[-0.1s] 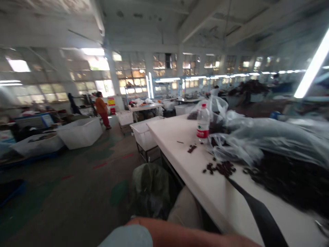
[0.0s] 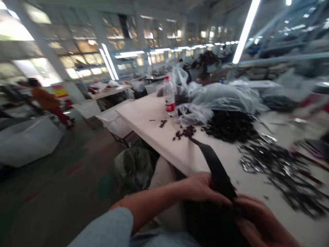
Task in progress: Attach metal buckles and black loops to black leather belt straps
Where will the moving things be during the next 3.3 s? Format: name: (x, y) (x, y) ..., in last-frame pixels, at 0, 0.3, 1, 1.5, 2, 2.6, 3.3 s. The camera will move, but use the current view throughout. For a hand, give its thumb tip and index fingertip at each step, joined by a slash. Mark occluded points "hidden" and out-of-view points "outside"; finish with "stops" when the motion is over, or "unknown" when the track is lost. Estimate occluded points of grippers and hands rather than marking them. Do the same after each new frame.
black leather strap with buckle: (220, 176) (218, 176) (224, 175) (232, 178) (226, 175) (226, 178) (238, 178)
left hand: (240, 212)/(238, 198) (239, 205)/(235, 189) (239, 212)/(239, 198) (238, 226)/(251, 215) (232, 198)/(240, 197) (221, 174)/(235, 183) (239, 193)/(251, 191)
right hand: (237, 209)/(234, 198) (235, 212)/(237, 194) (245, 223)/(238, 218) (241, 214)/(243, 221) (235, 208)/(241, 194) (235, 209)/(227, 203) (245, 206)/(236, 208)

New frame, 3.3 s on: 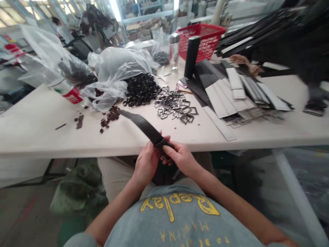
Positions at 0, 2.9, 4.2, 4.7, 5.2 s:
black leather strap with buckle: (150, 132) (153, 134) (154, 135) (156, 148) (143, 139)
left hand: (152, 143)/(160, 135) (162, 151)/(161, 133) (165, 148)/(164, 143) unknown
right hand: (160, 148)/(159, 152) (158, 149)/(159, 152) (164, 151)/(164, 153) (158, 154)/(157, 146) (156, 156)/(156, 155)

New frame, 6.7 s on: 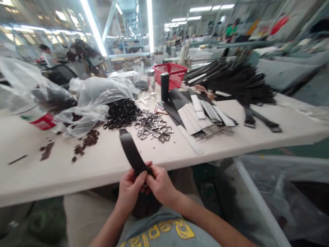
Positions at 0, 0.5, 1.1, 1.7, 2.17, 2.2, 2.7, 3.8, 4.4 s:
black leather strap with buckle: (135, 156) (238, 85) (261, 117) (261, 117) hidden hidden hidden hidden hidden
black leather strap: hidden hidden hidden (222, 102) (147, 148) (144, 152) (158, 173) (141, 173) (150, 175)
left hand: (148, 170)/(150, 163) (131, 159)/(131, 151) unknown
right hand: (142, 173)/(142, 175) (242, 104)/(239, 106) (218, 112)/(223, 115) (231, 102)/(229, 105) (176, 157)/(171, 157) (175, 159)/(171, 159) (190, 167)/(189, 165) (142, 177)/(143, 170) (148, 174)/(151, 178)

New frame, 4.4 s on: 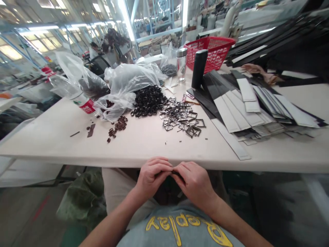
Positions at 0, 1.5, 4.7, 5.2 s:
handful of black loops: hidden (151, 115) (140, 128) (140, 128)
left hand: (169, 171)/(173, 171) (153, 117)/(151, 112) unknown

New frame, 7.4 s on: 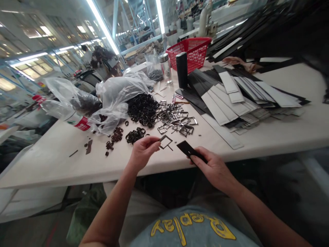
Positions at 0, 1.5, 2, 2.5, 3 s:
black leather strap: (191, 152) (176, 166) (171, 163) (171, 162) (184, 168)
square metal buckle: (166, 142) (173, 162) (173, 162) (175, 163) (177, 162)
left hand: (161, 144)/(161, 142) (169, 164)/(168, 163) (172, 165)/(169, 159) (171, 163)/(168, 154) (164, 162)/(175, 162)
right hand: (191, 156)/(190, 158) (178, 171)/(177, 174) (176, 170)/(176, 174) (175, 171)/(178, 178) (180, 169)/(180, 174)

